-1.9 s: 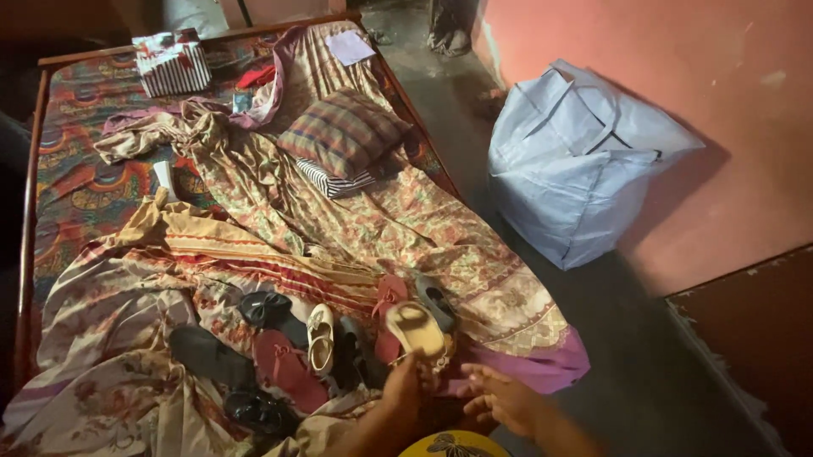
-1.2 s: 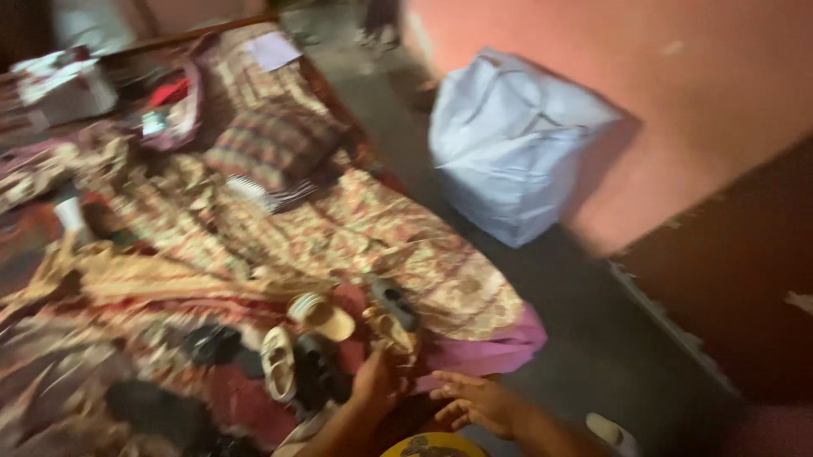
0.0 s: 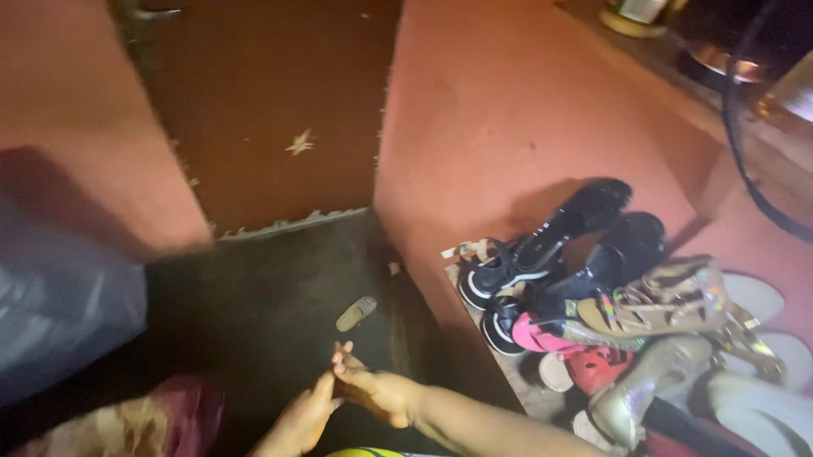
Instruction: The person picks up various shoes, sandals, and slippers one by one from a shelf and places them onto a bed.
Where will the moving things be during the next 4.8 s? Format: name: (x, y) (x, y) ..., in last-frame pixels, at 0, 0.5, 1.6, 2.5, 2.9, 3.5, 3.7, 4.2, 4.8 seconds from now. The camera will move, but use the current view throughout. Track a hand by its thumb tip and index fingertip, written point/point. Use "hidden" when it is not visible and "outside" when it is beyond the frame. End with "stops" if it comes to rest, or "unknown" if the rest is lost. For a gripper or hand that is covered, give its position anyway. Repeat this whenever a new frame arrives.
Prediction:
tan strappy sandal: (653, 303) (653, 303) (641, 254) (533, 356) (461, 350) (428, 345) (424, 359) (412, 387) (276, 404)
left hand: (329, 366)/(345, 351) (370, 307)/(384, 313) (599, 288)/(617, 261) (520, 342)/(518, 340) (431, 346)/(449, 342) (379, 388)/(395, 337) (376, 400)/(393, 364) (368, 422)/(375, 428) outside/(233, 420)
right hand: (339, 369)/(331, 355) (403, 304)/(389, 301) (602, 440)/(585, 419) (597, 417)/(534, 366) (464, 394)/(451, 355) (407, 385)/(414, 338) (408, 410)/(409, 355) (425, 447)/(409, 388) outside/(290, 389)

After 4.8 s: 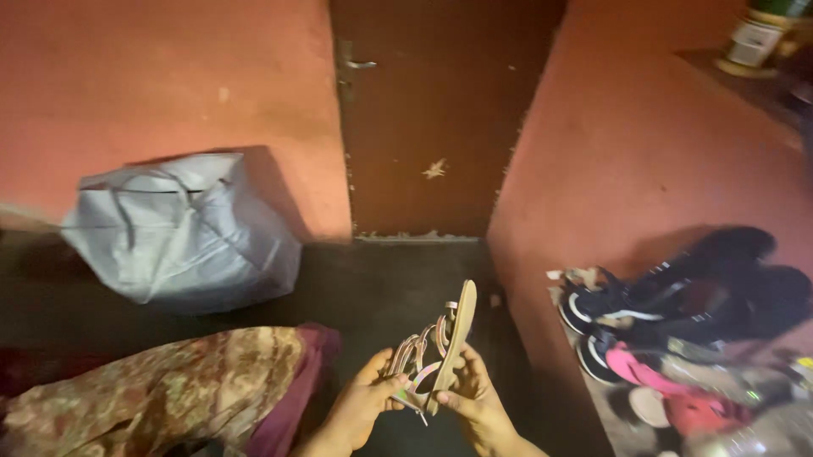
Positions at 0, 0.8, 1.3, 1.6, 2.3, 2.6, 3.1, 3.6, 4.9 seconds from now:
tan strappy sandal: (438, 352) (359, 379) outside outside outside hidden hidden hidden hidden
left hand: (401, 378)/(401, 352) (332, 414)/(334, 384) outside outside outside (212, 441)/(225, 418) (312, 362)/(329, 354) (422, 381)/(443, 382) outside
right hand: (444, 394)/(455, 343) (394, 367)/(372, 385) (305, 425)/(302, 440) outside (253, 446)/(252, 450) (311, 385)/(302, 390) (400, 373)/(390, 372) outside/(498, 442) outside

